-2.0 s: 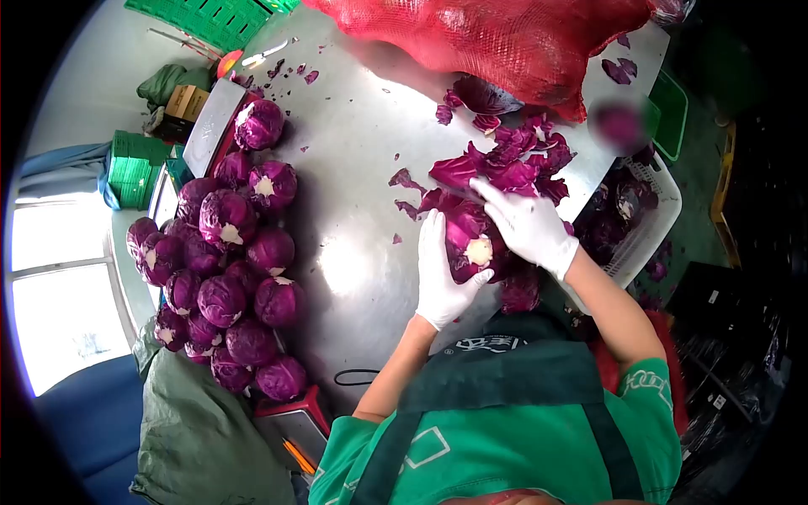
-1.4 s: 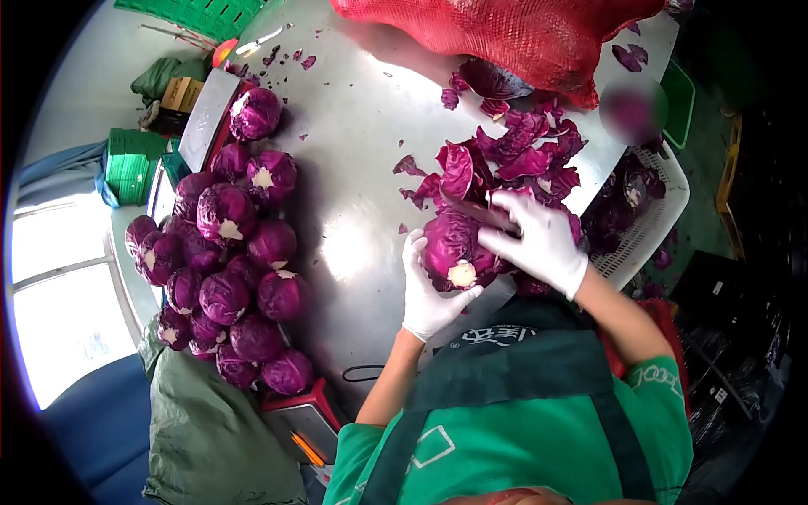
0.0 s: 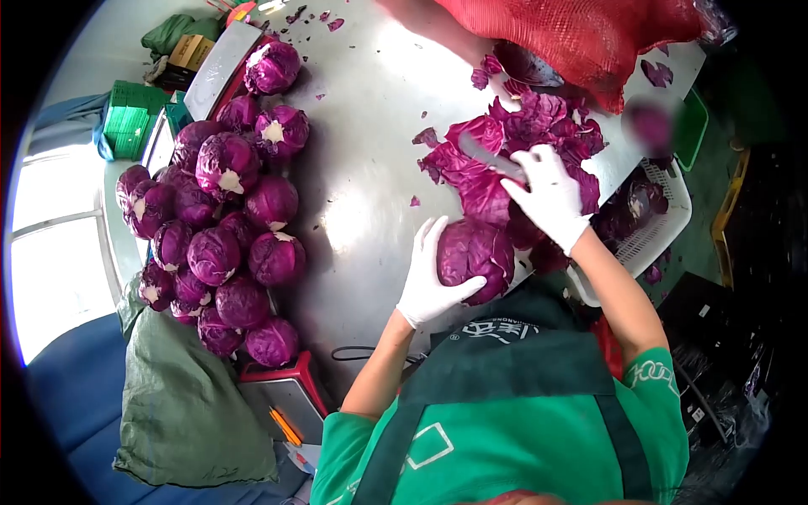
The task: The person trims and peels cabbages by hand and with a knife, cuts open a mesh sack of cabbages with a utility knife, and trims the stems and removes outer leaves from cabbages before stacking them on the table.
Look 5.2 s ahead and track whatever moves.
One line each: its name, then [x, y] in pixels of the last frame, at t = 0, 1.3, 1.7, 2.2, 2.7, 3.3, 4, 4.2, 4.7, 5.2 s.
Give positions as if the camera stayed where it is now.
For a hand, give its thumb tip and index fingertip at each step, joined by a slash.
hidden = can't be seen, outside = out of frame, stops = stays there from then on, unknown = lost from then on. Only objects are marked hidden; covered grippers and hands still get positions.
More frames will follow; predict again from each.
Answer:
large purple cabbage: [475, 260] [418, 251] [389, 252] [381, 258] [322, 297] [297, 315] stops
curved knife with wooden handle: [505, 167] [464, 180] [442, 212] [409, 261] [444, 247] [487, 228] [609, 176] [651, 206] [671, 272] [647, 205]
pile of loose purple cabbage leaves: [530, 158] [528, 151] [629, 150] [621, 213] stops
small purple cabbage: [649, 125] [649, 125] [649, 125] [649, 125] [649, 125] [649, 125] [649, 125] [649, 125] [678, 131] hidden
large dark cabbage leaf: [526, 66] [526, 66] [526, 66] [526, 66] [526, 66] [526, 66] [525, 76] [579, 110] hidden hidden
left hand: [479, 280]/[441, 216] [389, 261]/[433, 239] [337, 272]/[375, 235] [335, 281]/[358, 255] [303, 306]/[286, 315] [304, 319]/[261, 317] [522, 77]/[494, 44] [583, 115]/[576, 90] [686, 134]/[680, 110] [500, 254]/[462, 225]
right hand: [506, 179]/[516, 159] [458, 197]/[456, 171] [565, 162]/[569, 145] [388, 291]/[381, 288] [419, 277]/[403, 266] [459, 242]/[448, 229] [614, 158]/[618, 142] [663, 183]/[665, 173] [687, 254]/[685, 243] [647, 213]/[657, 186]

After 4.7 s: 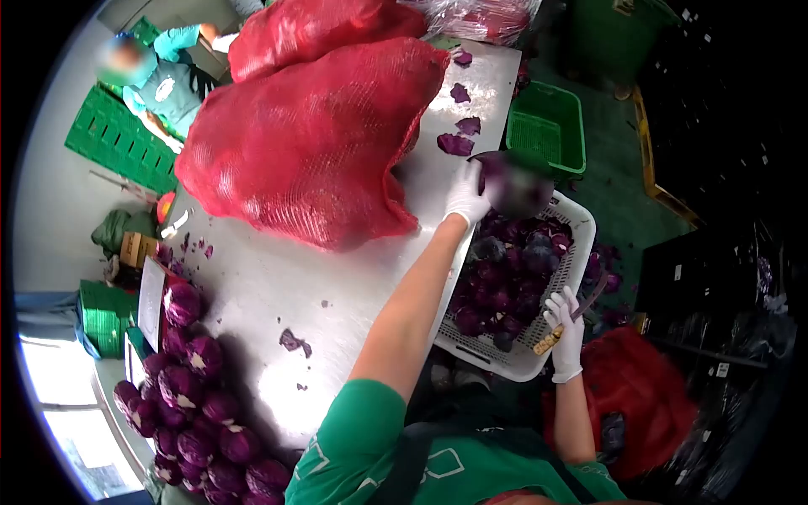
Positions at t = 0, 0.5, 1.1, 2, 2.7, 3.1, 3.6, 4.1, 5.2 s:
curved knife with wooden handle: [571, 318] [502, 279] [345, 375] [290, 440] [309, 439] stops
orange utility knife: outside outside outside [294, 412] [159, 90] [165, 103] [189, 101] [204, 107] [253, 131]
red mesh sack of cabbages: [316, 141] [316, 141] [316, 141] [316, 141] [316, 141] [316, 141] [316, 141] [316, 141] [299, 145]
left hand: [500, 186]/[485, 163] [365, 407]/[322, 399] [347, 502]/[343, 500] [286, 489]/[274, 488] [281, 314]/[261, 291] [272, 307]/[259, 289] [277, 327]/[268, 310] [270, 324]/[258, 305] [227, 165]/[230, 165]
right hand: [566, 301]/[565, 287] [475, 312]/[473, 279] [334, 430]/[315, 421] outside/[268, 485] [214, 66]/[214, 64] [194, 89]/[198, 88] [204, 93]/[210, 90] [214, 107]/[218, 104] [247, 127]/[254, 126]

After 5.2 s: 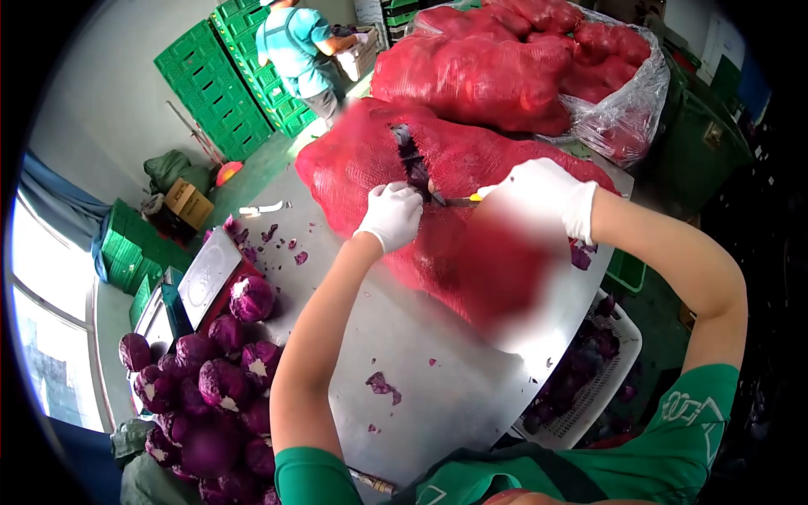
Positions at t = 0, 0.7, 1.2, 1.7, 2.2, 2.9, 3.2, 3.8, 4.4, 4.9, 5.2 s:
orange utility knife: [477, 198] [579, 274] [591, 305] [583, 337] [541, 333] [532, 385] [493, 276] [379, 114] [377, 116] [363, 116] [338, 121]
red mesh sack of cabbages: [448, 202] [447, 210] [462, 214] [464, 222] [456, 236] [450, 244] [445, 228] [440, 223] [445, 219] [440, 221] [433, 226]
left hand: [415, 207]/[414, 207] [397, 267]/[390, 267] [501, 274]/[494, 259] [465, 320]/[458, 322] [420, 361]/[416, 364] [385, 377]/[387, 376] [388, 377]/[385, 375] [359, 166]/[337, 162] [352, 152]/[349, 153] [311, 141]/[309, 141] [280, 150]/[282, 155]
right hand: [503, 205]/[502, 205] [600, 281]/[572, 264] [615, 317]/[592, 296] [590, 354]/[588, 332] [543, 356]/[546, 329] [530, 396]/[534, 375] [514, 292]/[499, 260] [397, 108]/[391, 110] [388, 117]/[385, 117] [382, 106]/[369, 111] [348, 114]/[345, 113]

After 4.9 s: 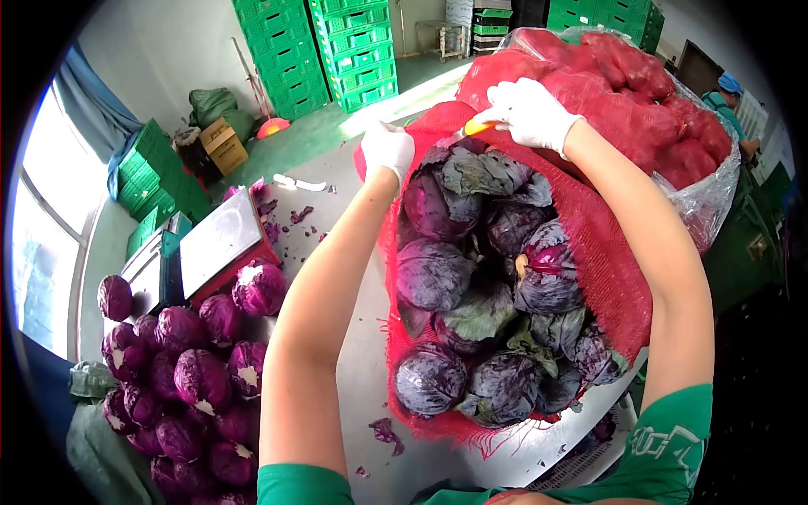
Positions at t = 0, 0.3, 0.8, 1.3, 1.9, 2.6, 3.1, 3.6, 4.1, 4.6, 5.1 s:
curved knife with wooden handle: outside outside outside outside outside outside outside [346, 493] [389, 494] [524, 476] [603, 439]
orange utility knife: [477, 126] [441, 119] [404, 120] [474, 96] [545, 138] outside outside outside outside hidden hidden
red mesh sack of cabbages: [505, 271] [494, 273] [470, 272] [487, 265] [488, 276] stops
purple cabbage: hidden hidden hidden [604, 262] [604, 262] [604, 262] [604, 262] [604, 262] [604, 262] [604, 262] [598, 334]
left hand: [398, 131]/[393, 129] [350, 128]/[349, 134] [288, 163]/[293, 170] [302, 215]/[310, 222] [349, 297]/[343, 280] outside/[393, 498] outside outside outside [485, 490]/[491, 474] [632, 365]/[612, 317]
right hand: [501, 122]/[481, 121] [453, 115]/[447, 112] [405, 108]/[411, 108] [485, 92]/[483, 90] [564, 152]/[556, 129] outside outside outside outside/[391, 494] [515, 492]/[518, 482] [603, 435]/[596, 437]

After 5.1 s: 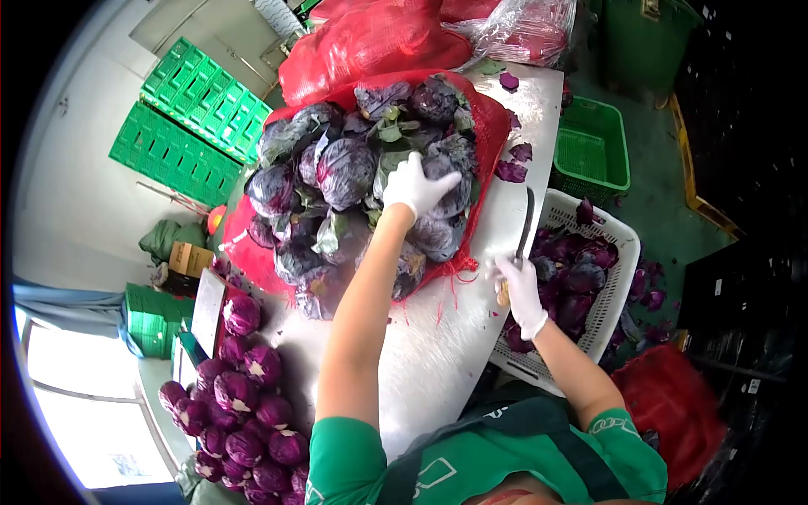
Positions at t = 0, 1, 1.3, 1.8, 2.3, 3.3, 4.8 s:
curved knife with wooden handle: [516, 259] [450, 367] [459, 374] [474, 386] [465, 387] [440, 393] [468, 369]
purple cabbage: [407, 179] [422, 389] [432, 398] [434, 391] [435, 384] [422, 395] [424, 400]
left hand: [457, 178]/[414, 159] [441, 398]/[408, 363] [445, 410]/[422, 373] [445, 401]/[413, 366] [444, 394]/[420, 357] [417, 389]/[405, 369] [421, 399]/[406, 375]
right hand: [497, 254]/[496, 261] [434, 388]/[444, 365] [452, 349]/[463, 341] [476, 401]/[481, 391] [473, 397]/[476, 391] [443, 405]/[439, 381] [457, 377]/[459, 359]

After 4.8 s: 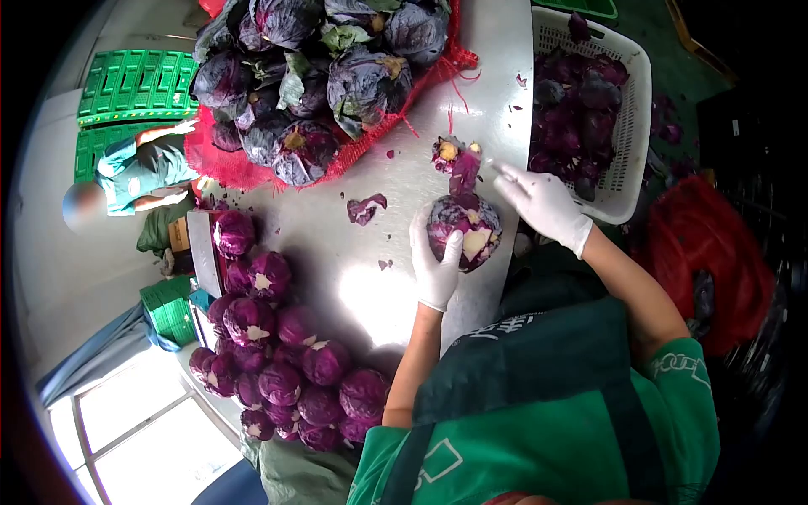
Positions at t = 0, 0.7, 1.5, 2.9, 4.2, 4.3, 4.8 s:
curved knife with wooden handle: [508, 177] [496, 206] [468, 230] [459, 260] [498, 202] [513, 195] [482, 217]
purple cabbage: [463, 232] [455, 243] [449, 253] [442, 268] [446, 229] [441, 229] [461, 227]
left hand: [458, 232]/[430, 205] [454, 254]/[420, 227] [450, 262]/[412, 236] [451, 277]/[412, 255] [443, 236]/[412, 222] [432, 236]/[409, 224] [468, 234]/[435, 205]
right hand: [498, 183]/[492, 164] [500, 219]/[494, 199] [483, 247]/[472, 216] [470, 268]/[462, 234] [492, 215]/[491, 207] [508, 200]/[510, 197] [490, 228]/[476, 192]

